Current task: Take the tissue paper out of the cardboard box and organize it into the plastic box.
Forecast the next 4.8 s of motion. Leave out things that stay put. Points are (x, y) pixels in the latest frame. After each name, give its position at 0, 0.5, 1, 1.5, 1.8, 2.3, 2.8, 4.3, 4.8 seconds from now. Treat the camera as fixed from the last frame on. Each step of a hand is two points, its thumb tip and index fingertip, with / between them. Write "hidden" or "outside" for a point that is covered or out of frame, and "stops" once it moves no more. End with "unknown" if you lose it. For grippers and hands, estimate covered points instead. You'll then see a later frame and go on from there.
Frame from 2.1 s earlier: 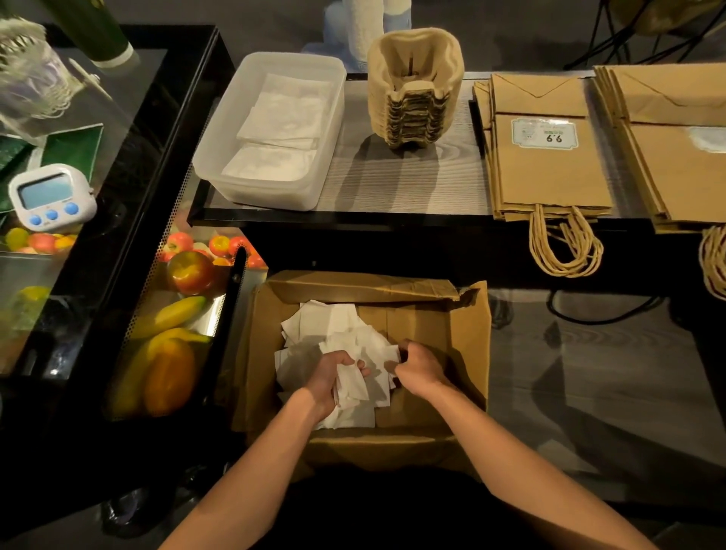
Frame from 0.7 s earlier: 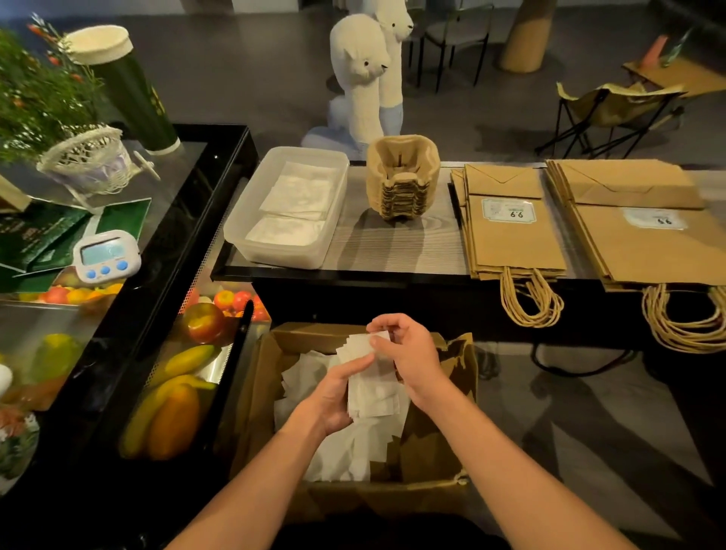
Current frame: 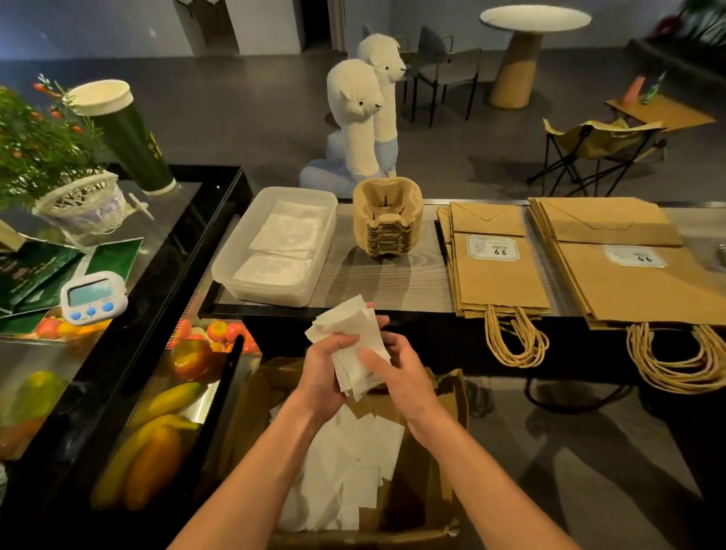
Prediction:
stack of white tissues: (351, 344) (367, 277) (377, 277) (378, 270) (380, 276) (384, 274) (380, 273) (369, 278) (377, 265)
left hand: (359, 337)/(377, 308) (370, 279)/(367, 253) (368, 285)/(363, 255) (380, 283)/(363, 246) (377, 285)/(365, 244) (383, 282)/(369, 263) (378, 274)/(367, 252) (368, 257)/(363, 250) (379, 278)/(374, 249)
right hand: (361, 345)/(373, 329) (371, 284)/(382, 267) (379, 287)/(389, 266) (384, 287)/(395, 244) (388, 290)/(397, 242) (403, 276)/(410, 251) (420, 264)/(423, 264) (384, 264)/(401, 239) (388, 269)/(401, 237)

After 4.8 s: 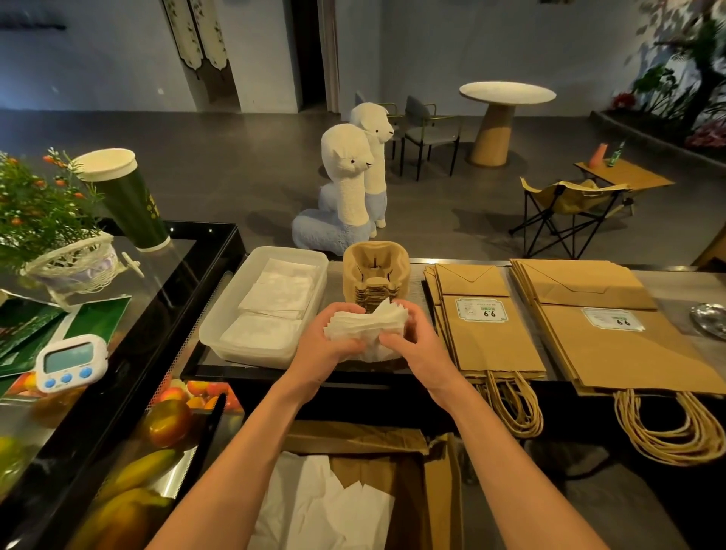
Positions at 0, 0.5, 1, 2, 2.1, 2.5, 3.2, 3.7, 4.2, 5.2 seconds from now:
stack of white tissues: (366, 328) (368, 339) (363, 341) (364, 336) (363, 334) (364, 338) (339, 343) (342, 356) (340, 343) (374, 330)
left hand: (368, 342)/(364, 312) (359, 349)/(356, 320) (355, 347)/(350, 321) (352, 354)/(349, 311) (348, 354)/(348, 311) (355, 352)/(348, 305) (343, 325)/(364, 323) (346, 332)/(368, 328) (342, 326)/(358, 324) (378, 350)/(356, 311)
right hand: (377, 333)/(390, 300) (377, 352)/(382, 330) (376, 354)/(379, 327) (372, 349)/(375, 318) (374, 343)/(371, 320) (368, 355)/(376, 311) (349, 379)/(345, 346) (353, 347)/(354, 333) (353, 391)/(340, 338) (385, 330)/(380, 311)

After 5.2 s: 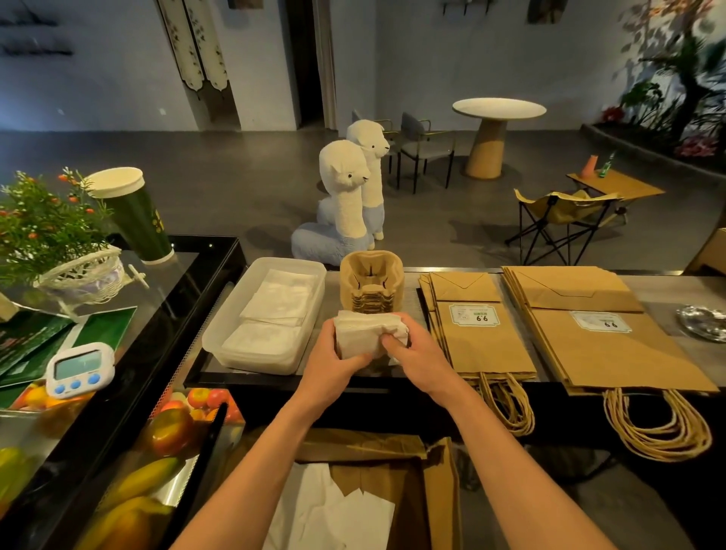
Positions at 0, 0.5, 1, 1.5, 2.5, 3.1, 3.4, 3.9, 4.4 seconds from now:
stack of white tissues: (370, 335) (370, 341) (359, 323) (295, 288) (292, 278) (289, 280) (285, 277) (281, 281) (281, 281)
left hand: (374, 354)/(353, 317) (366, 352)/(355, 327) (350, 326)/(336, 305) (271, 282)/(259, 269) (276, 269)/(268, 255) (269, 276)/(273, 276) (264, 274)/(268, 261) (276, 359)/(278, 350) (298, 486)/(301, 485)
right hand: (381, 334)/(375, 316) (382, 347)/(379, 321) (371, 326)/(372, 300) (301, 288)/(314, 259) (294, 276)/(299, 254) (286, 281)/(290, 277) (289, 272)/(286, 259) (299, 349)/(299, 335) (337, 485)/(333, 470)

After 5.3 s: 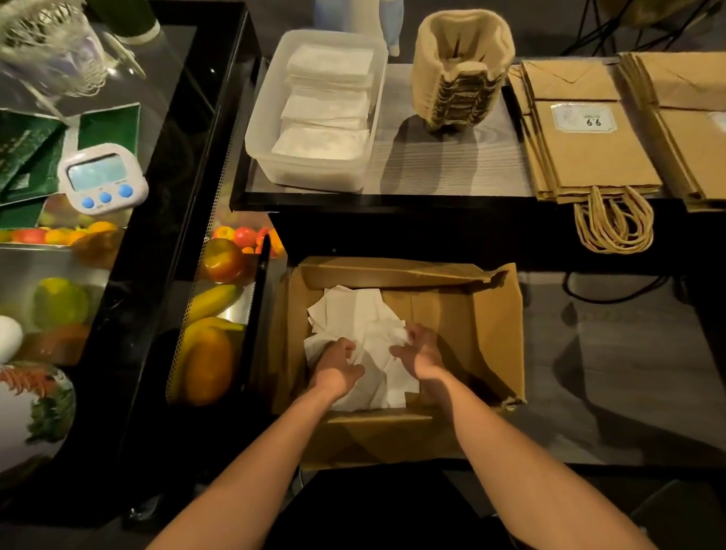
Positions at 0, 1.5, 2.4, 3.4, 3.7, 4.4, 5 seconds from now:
bunch of white tissues: (374, 349) (375, 331) (371, 321) (377, 324) (372, 329) (375, 333) (341, 339)
left hand: (360, 364)/(353, 344) (364, 322)/(362, 319) (370, 324)/(371, 320) (354, 305)/(357, 310) (373, 328)/(375, 319) (354, 307)/(381, 314) (359, 333)/(369, 320)
right hand: (391, 345)/(406, 328) (395, 321)/(394, 314) (370, 323)/(379, 294) (393, 304)/(404, 297) (385, 317)/(397, 296) (381, 325)/(378, 319) (391, 330)/(392, 325)

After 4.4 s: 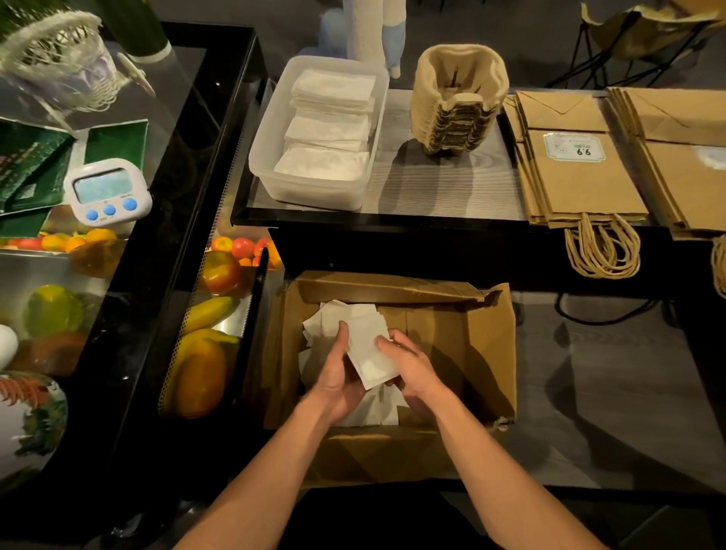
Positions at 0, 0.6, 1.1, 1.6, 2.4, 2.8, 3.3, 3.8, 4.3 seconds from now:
bunch of white tissues: (370, 349) (336, 355) (322, 361) (331, 356) (353, 371) (351, 369) (349, 359) (359, 353) (356, 348)
left hand: (349, 323)/(376, 331) (354, 349)/(364, 336) (328, 340)/(340, 343) (340, 339)/(353, 338) (374, 364)/(376, 364) (365, 359)/(372, 361) (362, 329)/(370, 344) (375, 346)/(364, 342) (371, 341)/(354, 340)
right hand: (376, 341)/(373, 335) (386, 346)/(387, 341) (342, 333)/(351, 311) (382, 338)/(405, 322) (414, 367)/(413, 354) (398, 354)/(411, 336) (407, 333)/(408, 320) (400, 344)/(406, 337) (416, 332)/(417, 327)

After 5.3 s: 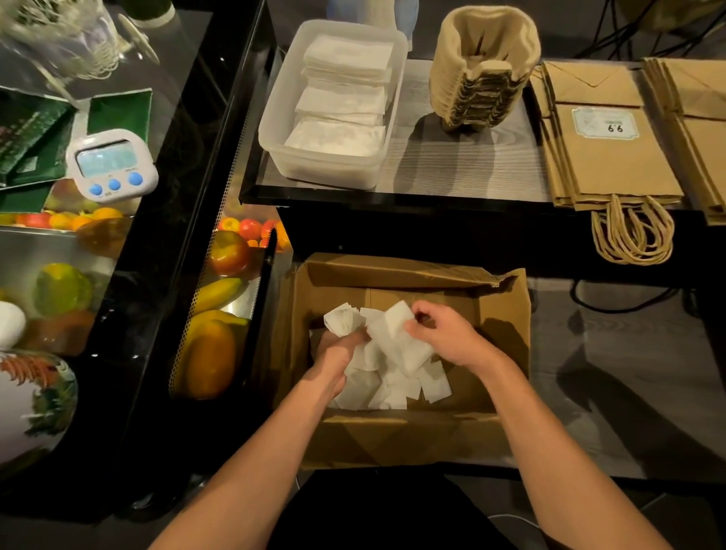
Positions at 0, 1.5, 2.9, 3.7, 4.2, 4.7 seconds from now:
bunch of white tissues: (349, 329) (397, 343) (387, 341) (393, 336) (393, 330) (387, 327)
left hand: (375, 325)/(363, 322) (388, 323)/(405, 322) (396, 335)/(403, 334) (416, 333)/(412, 331) (434, 329)/(411, 325) (414, 324)/(407, 323)
right hand: (404, 321)/(402, 322) (424, 321)/(429, 316) (435, 380)/(437, 375) (441, 319)/(437, 316) (434, 316)/(429, 310) (432, 326)/(434, 329)

